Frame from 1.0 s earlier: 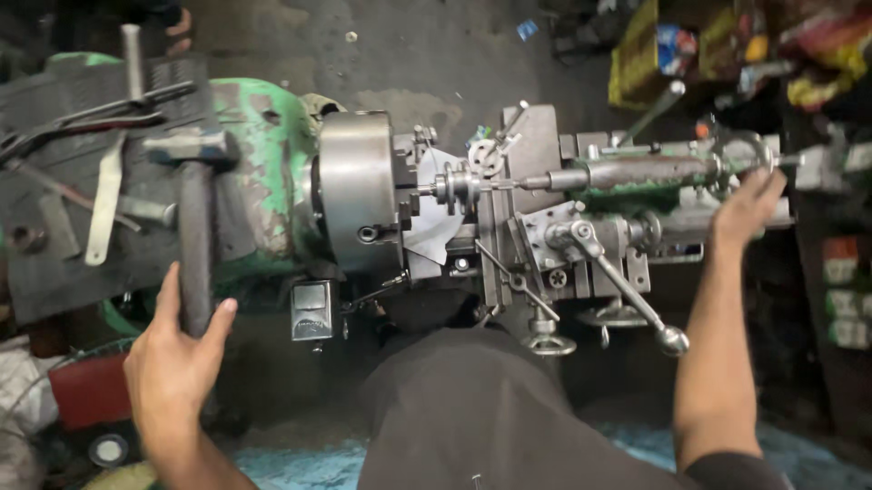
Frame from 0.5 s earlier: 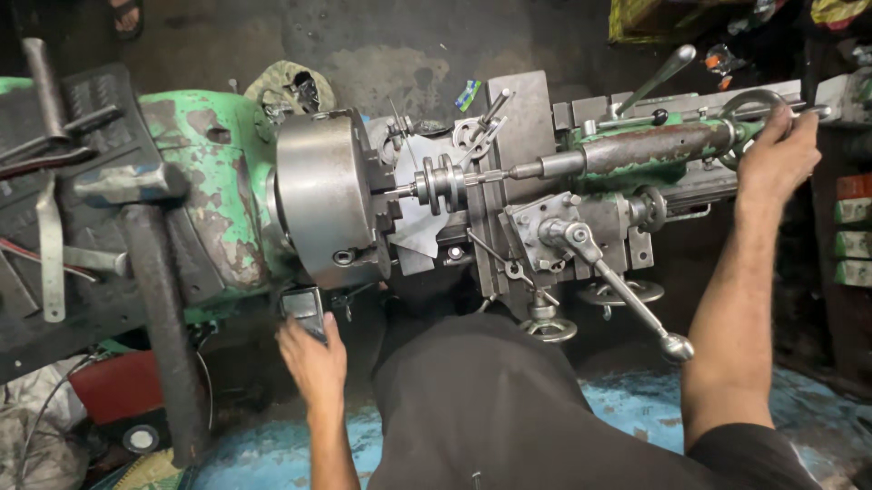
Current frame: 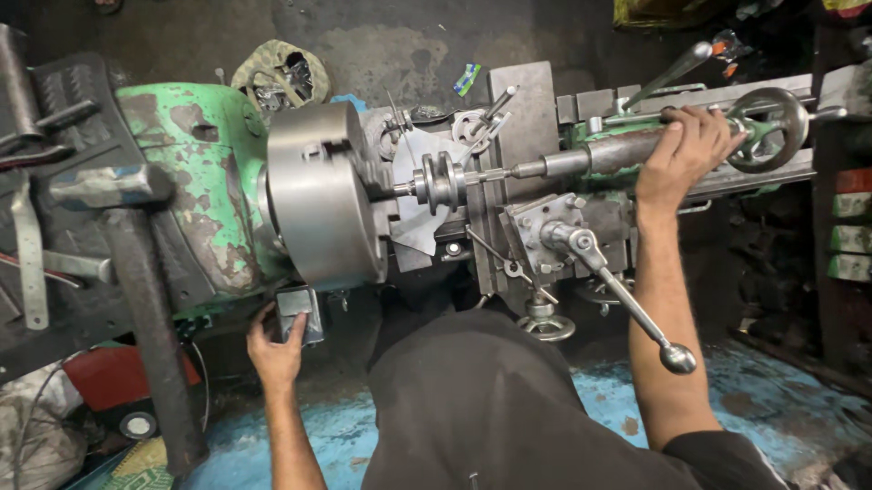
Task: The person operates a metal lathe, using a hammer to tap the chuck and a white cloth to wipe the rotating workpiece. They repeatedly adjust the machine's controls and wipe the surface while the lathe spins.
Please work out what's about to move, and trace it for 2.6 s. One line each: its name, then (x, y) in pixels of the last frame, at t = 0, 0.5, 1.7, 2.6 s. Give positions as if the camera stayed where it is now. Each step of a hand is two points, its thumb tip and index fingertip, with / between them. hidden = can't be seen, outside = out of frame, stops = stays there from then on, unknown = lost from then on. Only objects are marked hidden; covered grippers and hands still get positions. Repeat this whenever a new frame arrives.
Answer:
white cloth: (420, 222) (420, 222) (394, 315) (381, 298)
left hand: (302, 316)/(273, 306) (317, 320)/(271, 301) (392, 340)/(376, 320) (380, 284)/(380, 276)
right hand: (677, 124)/(663, 117) (677, 127)/(663, 121) (682, 127)/(667, 121) (663, 122)/(672, 100)

